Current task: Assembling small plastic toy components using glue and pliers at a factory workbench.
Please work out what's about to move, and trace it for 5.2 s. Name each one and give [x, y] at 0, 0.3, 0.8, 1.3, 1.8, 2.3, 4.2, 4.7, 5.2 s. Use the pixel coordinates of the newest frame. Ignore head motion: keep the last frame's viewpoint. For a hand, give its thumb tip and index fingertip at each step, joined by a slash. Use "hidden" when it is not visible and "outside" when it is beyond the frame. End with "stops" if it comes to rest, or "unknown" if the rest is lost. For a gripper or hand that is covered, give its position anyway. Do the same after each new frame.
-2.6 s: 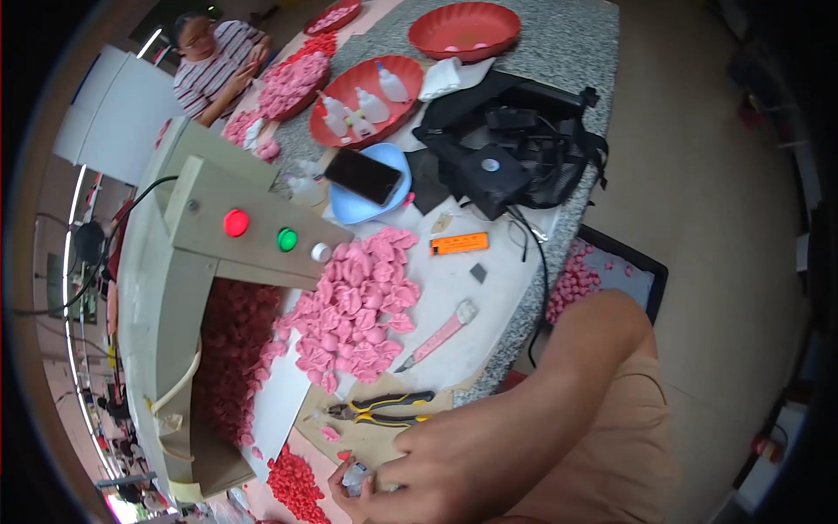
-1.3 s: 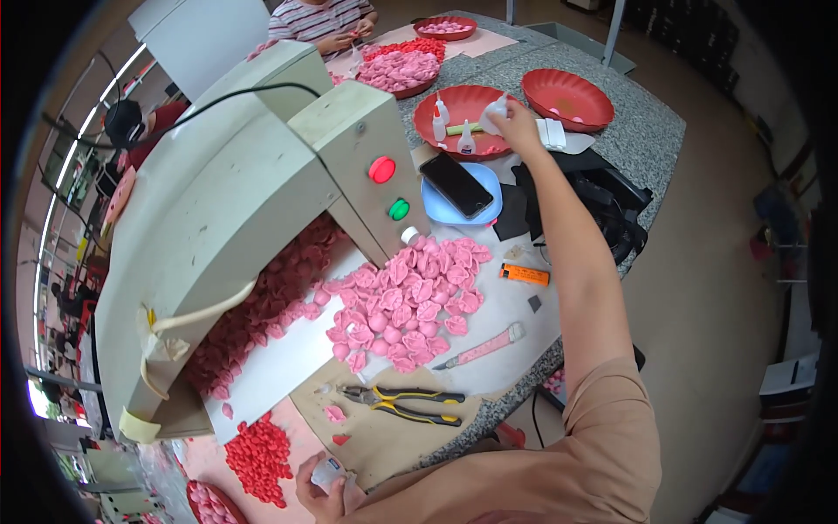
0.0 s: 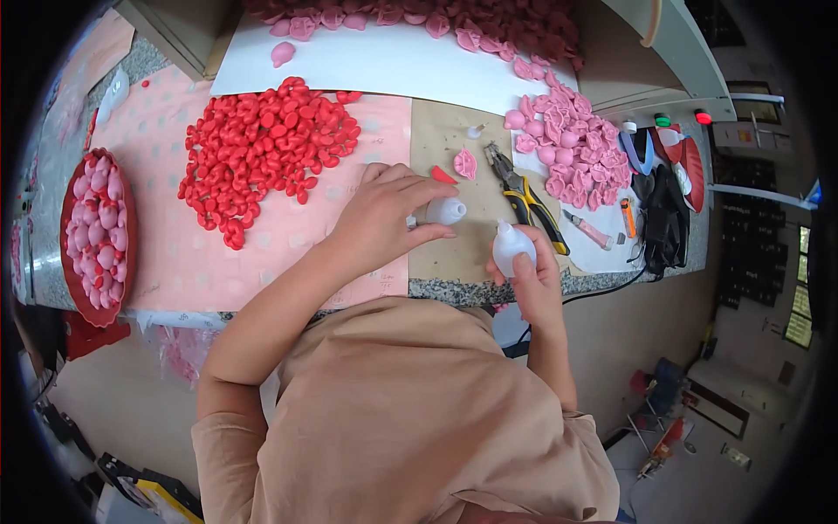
white plastic glue bottle: [513, 249] [510, 243] [521, 239] [526, 239] [528, 237] [529, 238] [530, 235] [530, 235] hidden
right hand: [514, 255]/[505, 232] [513, 244]/[510, 226] [513, 245]/[519, 222] stops

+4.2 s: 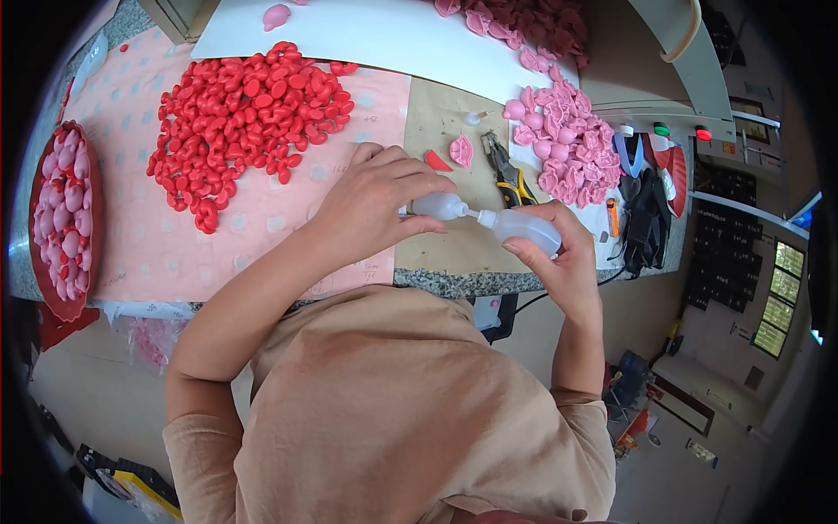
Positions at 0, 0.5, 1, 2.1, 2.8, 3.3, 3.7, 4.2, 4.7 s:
small translucent glue bottle with wrapped base: hidden [440, 206] [440, 206] [412, 201] [357, 194] [329, 187] [341, 190] [320, 187] [333, 189]
white plastic glue bottle: [526, 232] [526, 232] hidden [522, 220] [661, 140] [645, 120] [654, 131] stops

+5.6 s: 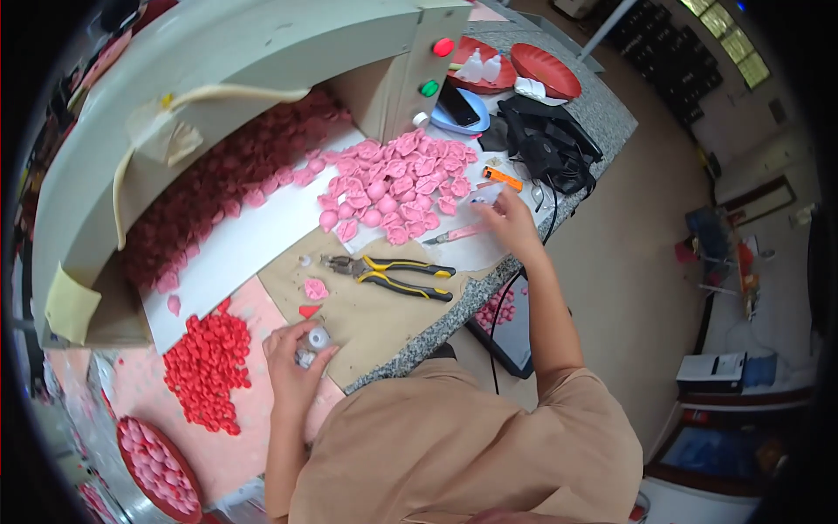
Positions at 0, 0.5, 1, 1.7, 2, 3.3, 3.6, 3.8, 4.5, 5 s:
small translucent glue bottle with wrapped base: [313, 342] [322, 335] [326, 332] stops
white glue bottle with blue label: [487, 195] [464, 223] [391, 300] [373, 297] [370, 299] [357, 307] [357, 306] [358, 305] [351, 300] [346, 300]
left hand: [328, 353]/[310, 329] [341, 346]/[318, 322] [341, 342]/[318, 319] [345, 344]/[321, 319] stops
right hand: [479, 213]/[483, 189] [463, 225]/[443, 197] [386, 308]/[373, 300] [364, 301]/[365, 295] [357, 306]/[363, 298] [340, 323]/[351, 305] [340, 323]/[352, 305] [341, 322]/[353, 305] [333, 324]/[345, 302] [331, 327]/[341, 301]

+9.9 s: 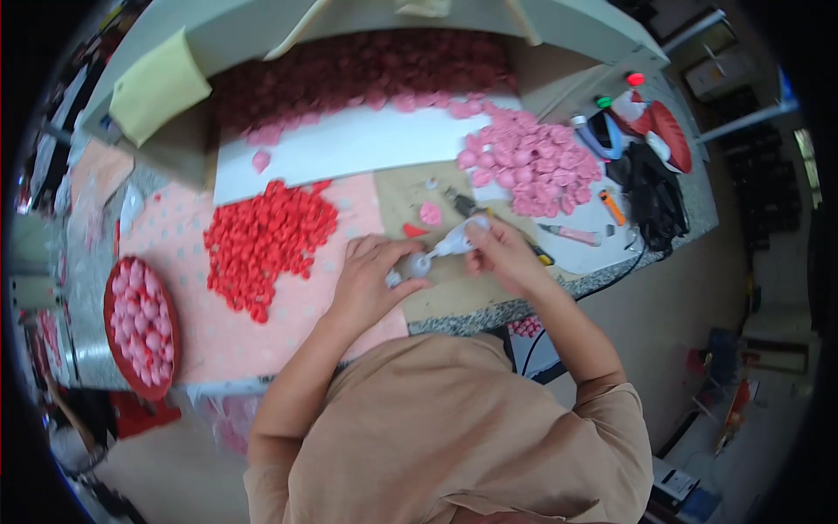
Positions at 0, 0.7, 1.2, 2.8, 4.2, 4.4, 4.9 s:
small translucent glue bottle with wrapped base: [414, 266] [397, 271] [403, 276] [403, 276] [411, 271] [403, 272] [402, 270]
white glue bottle with blue label: [462, 237] [523, 208] [472, 198] [129, 206] hidden hidden hidden
left hand: [425, 288]/[416, 252] [380, 292]/[381, 244] [333, 269]/[322, 215] [136, 207]/[128, 209] [417, 291]/[414, 251] [411, 290]/[409, 252] [411, 289]/[405, 250]
right hand: [465, 231]/[460, 241] [526, 224]/[508, 199] [492, 232]/[502, 191] [590, 422]/[609, 452] [502, 233]/[498, 223] [551, 218]/[544, 215] [431, 199]/[428, 179]

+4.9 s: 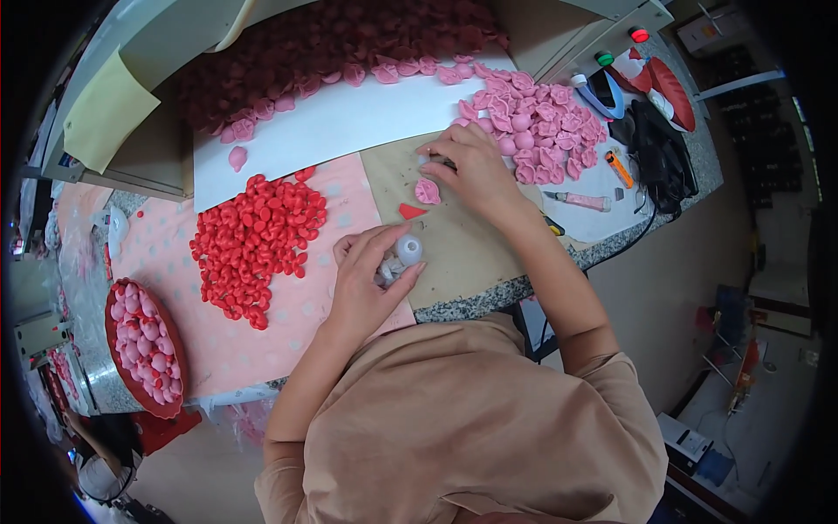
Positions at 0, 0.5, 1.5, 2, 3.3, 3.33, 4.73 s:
clear nozzle cap with thin tip: [424, 160] [395, 243] [380, 258] [389, 251] [380, 262] [380, 261] [386, 258]
right hand: [431, 169]/[427, 148] [432, 254]/[415, 225] [427, 268]/[423, 229] [429, 265]/[430, 224] [435, 267]/[424, 220] [436, 269]/[426, 223] [432, 266]/[432, 225]

